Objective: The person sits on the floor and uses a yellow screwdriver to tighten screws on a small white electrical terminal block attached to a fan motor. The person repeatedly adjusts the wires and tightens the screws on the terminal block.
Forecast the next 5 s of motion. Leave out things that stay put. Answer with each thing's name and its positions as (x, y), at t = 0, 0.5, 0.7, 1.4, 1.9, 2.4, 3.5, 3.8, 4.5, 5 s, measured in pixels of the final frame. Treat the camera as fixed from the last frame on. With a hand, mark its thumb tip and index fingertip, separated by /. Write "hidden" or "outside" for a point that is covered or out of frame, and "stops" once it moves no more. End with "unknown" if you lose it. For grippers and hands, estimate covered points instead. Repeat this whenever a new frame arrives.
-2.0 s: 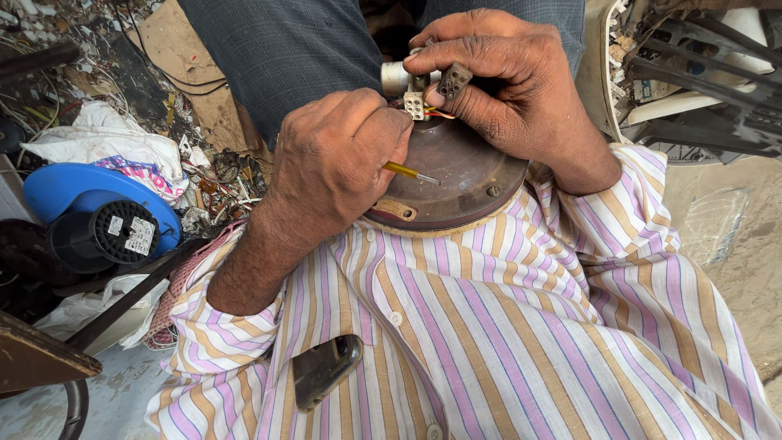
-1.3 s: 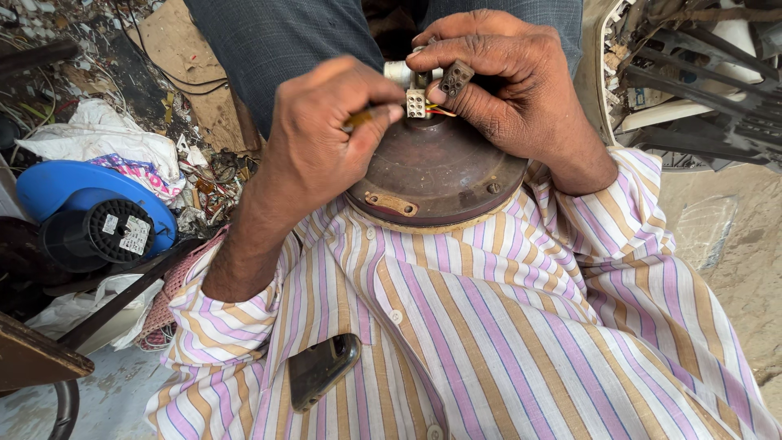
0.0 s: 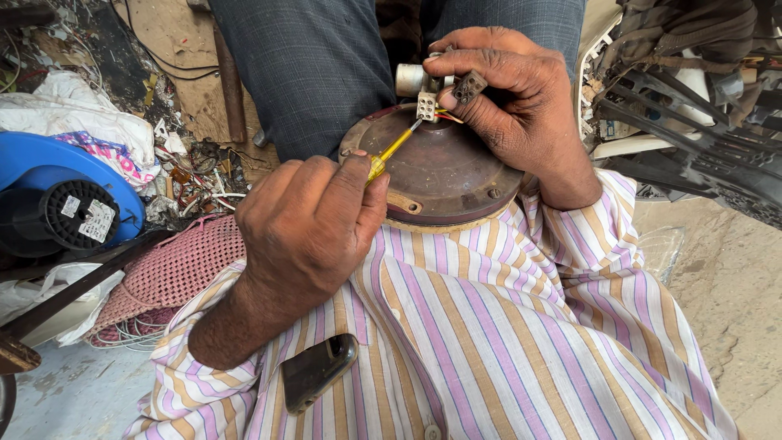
yellow screwdriver: (381, 160) (392, 155) (400, 145) (405, 139) (408, 130) (411, 126) (439, 121) (448, 120) hidden hidden
round brown fan motor: (434, 167) (434, 167) (434, 166) (439, 164) (445, 163) (449, 163) (463, 192) (437, 224) (455, 174) (471, 124)
left hand: (387, 182)/(363, 161) (396, 179)/(372, 160) (395, 172)/(388, 157) (395, 176)/(396, 155) (398, 173)/(399, 153) (403, 152)/(407, 133) (395, 193)/(386, 168) (426, 130)/(420, 64) outside outside
right hand: (438, 96)/(436, 73) (435, 97)/(433, 72) (435, 97)/(430, 64) (433, 95)/(429, 64) (433, 91)/(428, 62) (436, 92)/(428, 60) (450, 103)/(436, 68) (415, 120)/(409, 83) (447, 99)/(445, 16) (490, 21)/outside

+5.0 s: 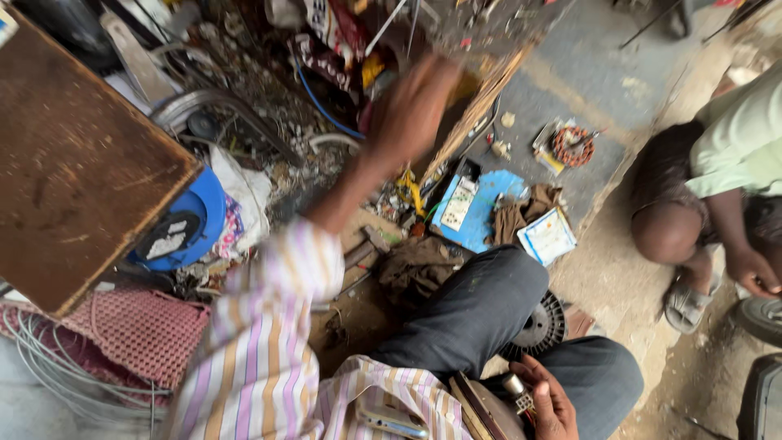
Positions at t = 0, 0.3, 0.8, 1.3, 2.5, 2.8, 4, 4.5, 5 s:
yellow screwdriver: hidden hidden hidden (372, 327) (392, 261) (203, 246) hidden hidden (323, 299)
round brown fan motor: (489, 414) (480, 390) (467, 413) outside outside outside outside stops
brown checked cloth rag: (418, 269) (418, 269) (418, 269) (418, 269) (426, 271) (292, 244) (231, 283) stops
left hand: (434, 100)/(433, 77) (406, 308)/(400, 311) (406, 321)/(402, 327) (385, 313)/(379, 318) (409, 278)/(414, 263) (239, 265)/(233, 247) (355, 281)/(353, 280) (332, 317)/(334, 305) (328, 294)/(329, 288)
right hand: (544, 379)/(530, 359) (508, 374)/(513, 347) (495, 389)/(497, 373) (528, 434)/(538, 421) outside/(576, 400) (571, 434)/(568, 395) (536, 414)/(535, 390) (557, 430)/(553, 388) (578, 437)/(566, 393)

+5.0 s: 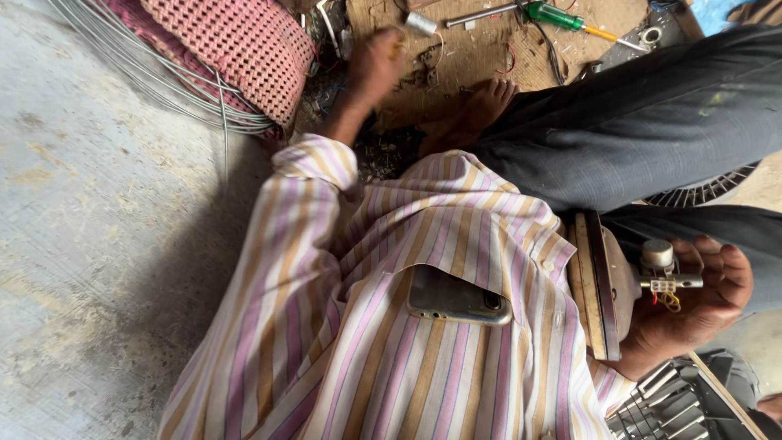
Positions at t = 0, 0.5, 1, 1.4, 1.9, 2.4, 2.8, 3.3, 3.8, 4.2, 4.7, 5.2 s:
yellow screwdriver: (395, 51) (437, 103) (445, 95) (453, 86) (469, 67) outside outside outside outside outside (710, 9) (685, 265)
round brown fan motor: (605, 285) (606, 290) (589, 293) (581, 287) (567, 280) (558, 264) hidden hidden hidden (699, 356) stops
white terminal block strip: hidden hidden hidden hidden hidden hidden hidden hidden hidden hidden (777, 131) (704, 318)
left hand: (402, 45)/(405, 35) (437, 91)/(440, 90) (393, 113)/(403, 107) (374, 106)/(373, 93) (471, 77)/(462, 80) outside outside outside unknown
right hand: (722, 313)/(723, 256) (730, 315)/(705, 255) (705, 307)/(680, 260) (691, 289)/(672, 242) (699, 285)/(663, 227) (663, 266)/(621, 219) (683, 182)/(712, 135) outside unknown

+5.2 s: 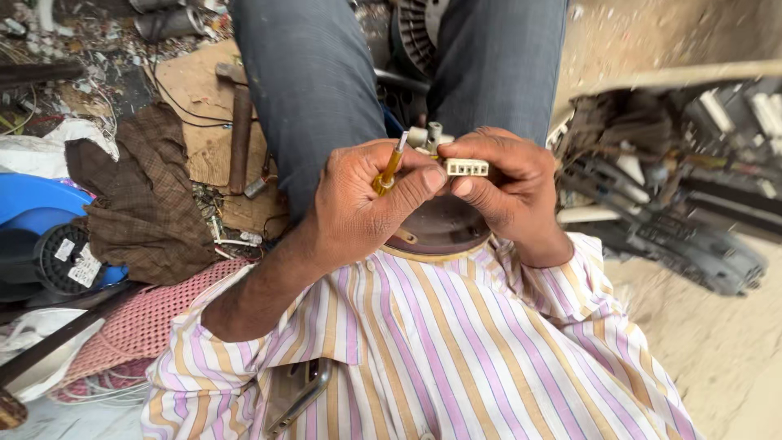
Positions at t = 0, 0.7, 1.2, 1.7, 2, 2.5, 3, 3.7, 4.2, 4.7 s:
yellow screwdriver: (390, 170) (402, 194) (399, 197) (396, 189) (392, 188) (385, 182) (356, 172) (360, 304) (381, 303) (348, 192)
white terminal block strip: (467, 167) (483, 194) (481, 193) (475, 190) (470, 190) (462, 189) (433, 168) (419, 218) (432, 229) (449, 212)
left hand: (432, 173)/(435, 172) (460, 202)/(455, 183) (457, 198)/(460, 182) (453, 194)/(453, 177) (449, 193)/(449, 176) (441, 192)/(441, 176) (403, 177)/(395, 159) (406, 244)/(391, 236) (432, 255)/(421, 244) (395, 225)/(385, 163)
right hand: (448, 184)/(443, 147) (459, 195)/(472, 156) (474, 212)/(492, 160) (471, 209)/(488, 163) (469, 208)/(485, 163) (462, 206)/(473, 164) (465, 191)/(480, 152) (439, 233)/(422, 189) (448, 246)/(430, 207) (466, 230)/(453, 188)

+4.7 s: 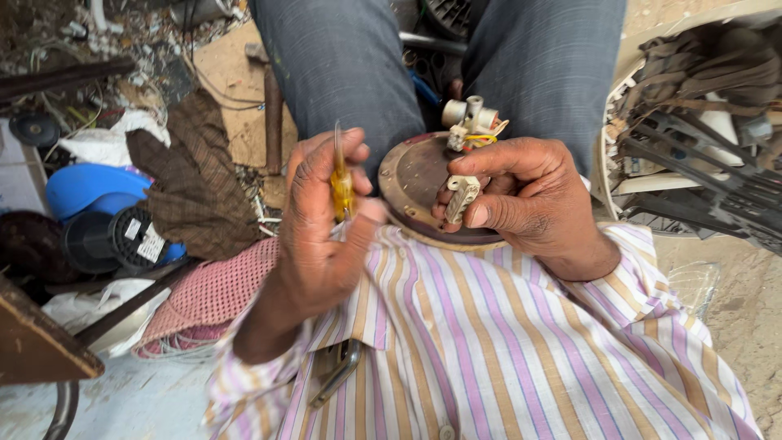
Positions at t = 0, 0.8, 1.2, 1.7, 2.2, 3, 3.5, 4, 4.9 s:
yellow screwdriver: (341, 186) (435, 214) (433, 208) (420, 198) (400, 188) (360, 142) (346, 138) (387, 163) (378, 147)
white terminal block strip: (461, 197) (489, 170) (485, 164) (483, 159) (473, 157) (467, 123) (465, 120) (458, 127) (452, 110)
left hand: (395, 218)/(378, 152) (437, 243)/(430, 206) (435, 235)/(419, 200) (413, 226)/(420, 193) (409, 198)/(405, 164) (378, 144)/(371, 123) (358, 146)/(346, 121) (395, 171)/(382, 148) (386, 157)/(376, 136)
right hand: (481, 216)/(464, 170) (490, 192)/(497, 145) (483, 185)/(495, 141) (476, 181)/(492, 138) (463, 181)/(479, 138) (456, 149)/(466, 112) (458, 148)/(462, 110) (452, 150)/(459, 112) (451, 128)/(455, 91)

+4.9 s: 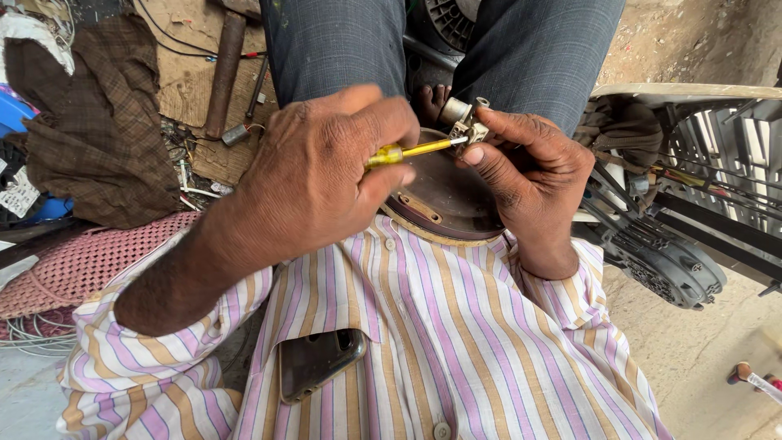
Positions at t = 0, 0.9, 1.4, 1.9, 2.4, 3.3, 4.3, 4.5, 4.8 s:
yellow screwdriver: (403, 153) (399, 148) (389, 70) (409, 120) (406, 116) (441, 155) (448, 146) stops
white terminal block strip: (477, 133) (472, 129) (456, 137) (475, 129) (493, 121) (493, 126) (483, 126) stops
left hand: (411, 165)/(402, 141) (412, 164)/(387, 143) (397, 93)/(406, 104) (405, 79)/(431, 96) (409, 83)/(432, 108) (441, 167)/(452, 141) (444, 168)/(427, 140) (446, 174)/(420, 141) (447, 176)/(419, 141)
right hand: (470, 150)/(484, 116) (468, 145)/(479, 109) (449, 150)/(462, 111) (446, 122)/(453, 97) (507, 110)/(491, 84) (513, 122)/(494, 95) (498, 122)/(486, 102) (497, 121)/(484, 93) (494, 121)/(481, 95)

